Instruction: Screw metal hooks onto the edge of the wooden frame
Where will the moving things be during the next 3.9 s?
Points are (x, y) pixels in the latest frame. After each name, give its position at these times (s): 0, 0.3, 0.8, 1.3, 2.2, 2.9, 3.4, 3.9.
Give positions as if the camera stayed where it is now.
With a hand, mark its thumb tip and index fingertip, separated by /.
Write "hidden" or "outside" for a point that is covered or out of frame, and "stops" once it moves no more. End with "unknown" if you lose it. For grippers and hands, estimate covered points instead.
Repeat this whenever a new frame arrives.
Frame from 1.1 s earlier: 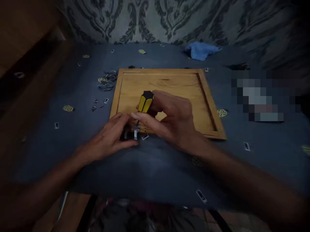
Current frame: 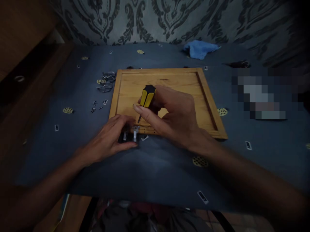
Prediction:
yellow and black screwdriver: (144, 106) (144, 107) (142, 109) (141, 109) (149, 99) (143, 112) (145, 113) (145, 113)
left hand: (138, 143)/(133, 127) (139, 142)/(134, 127) (138, 143)/(134, 126) (138, 142)/(134, 127) (133, 140)/(127, 115) (114, 114)/(110, 105) (111, 106)/(106, 101) (116, 114)/(113, 107)
right hand: (134, 106)/(140, 110) (132, 108)/(140, 112) (128, 112)/(138, 116) (126, 118)/(136, 116) (140, 104)/(140, 97) (148, 117)/(141, 116) (140, 141)/(138, 125) (136, 142)/(136, 127)

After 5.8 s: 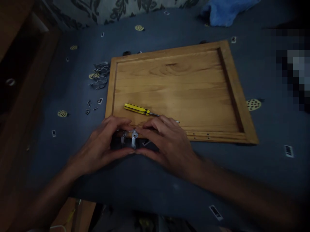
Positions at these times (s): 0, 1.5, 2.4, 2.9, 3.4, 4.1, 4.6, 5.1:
left hand: (134, 149)/(133, 123) (91, 106)/(95, 107) (90, 112)/(94, 111) unknown
right hand: (133, 148)/(135, 132) (137, 144)/(135, 131) (130, 153)/(134, 132) (129, 153)/(133, 131) (131, 153)/(134, 132) (132, 149)/(133, 129) stops

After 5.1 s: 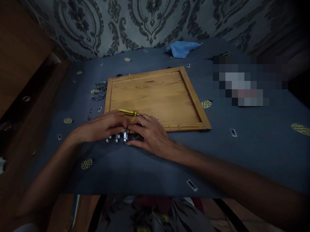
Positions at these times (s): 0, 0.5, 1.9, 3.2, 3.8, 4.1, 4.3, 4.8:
left hand: (127, 129)/(125, 130) (127, 129)/(124, 131) (130, 130)/(126, 131) (127, 130)/(124, 130) (130, 130)/(125, 130) (128, 129)/(126, 129) (128, 131)/(127, 127) (130, 142)/(127, 125)

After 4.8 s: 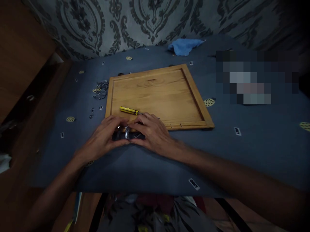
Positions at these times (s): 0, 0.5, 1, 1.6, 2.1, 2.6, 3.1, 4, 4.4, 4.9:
left hand: (131, 140)/(129, 123) (131, 139)/(129, 125) (131, 139)/(128, 132) (131, 140)/(128, 132) (131, 141)/(128, 132) (131, 141)/(128, 132) (132, 140)/(127, 133) (131, 140)/(128, 132) (131, 140)/(128, 131) (131, 139)/(127, 128)
right hand: (129, 141)/(127, 126) (129, 140)/(128, 124) (133, 135)/(131, 131) (133, 134)/(130, 130) (132, 132)/(129, 131) (131, 130)/(128, 130) (128, 129)/(126, 131) (129, 130)/(126, 130) (131, 129)/(127, 130) (132, 124)/(129, 126)

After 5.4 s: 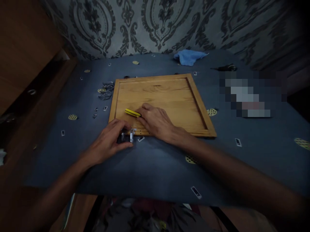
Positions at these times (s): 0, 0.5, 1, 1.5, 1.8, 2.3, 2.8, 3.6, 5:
yellow and black screwdriver: (139, 115) (159, 112) (155, 117) (152, 118) (150, 118) (132, 113) (133, 112) (138, 108) (138, 111)
right hand: (140, 117)/(136, 114) (152, 112)/(155, 108) (147, 118)/(152, 115) (145, 120)/(150, 117) (142, 122)/(148, 119) (121, 119)/(129, 113) (119, 118)/(132, 114) (124, 109)/(139, 111) (128, 113)/(145, 118)

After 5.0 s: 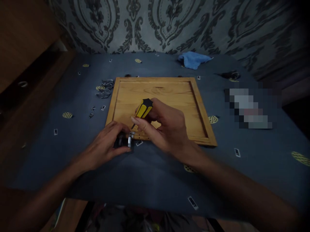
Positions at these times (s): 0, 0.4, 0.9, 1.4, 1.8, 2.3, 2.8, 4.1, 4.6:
yellow and black screwdriver: (139, 116) (140, 116) (138, 120) (141, 118) (137, 121) (136, 123) (132, 125) (131, 117) (132, 119)
left hand: (132, 147)/(129, 135) (132, 146)/(129, 135) (131, 145)/(129, 134) (131, 146)/(129, 134) (131, 145)/(126, 136) (130, 144)/(128, 131) (131, 144)/(124, 136) (130, 145)/(128, 131) (131, 145)/(130, 128)
right hand: (129, 118)/(147, 124) (127, 120)/(147, 126) (128, 123)/(141, 129) (130, 122)/(144, 127) (128, 125)/(143, 131) (125, 127)/(132, 130) (125, 128)/(137, 130) (131, 123)/(118, 109) (125, 123)/(142, 126)

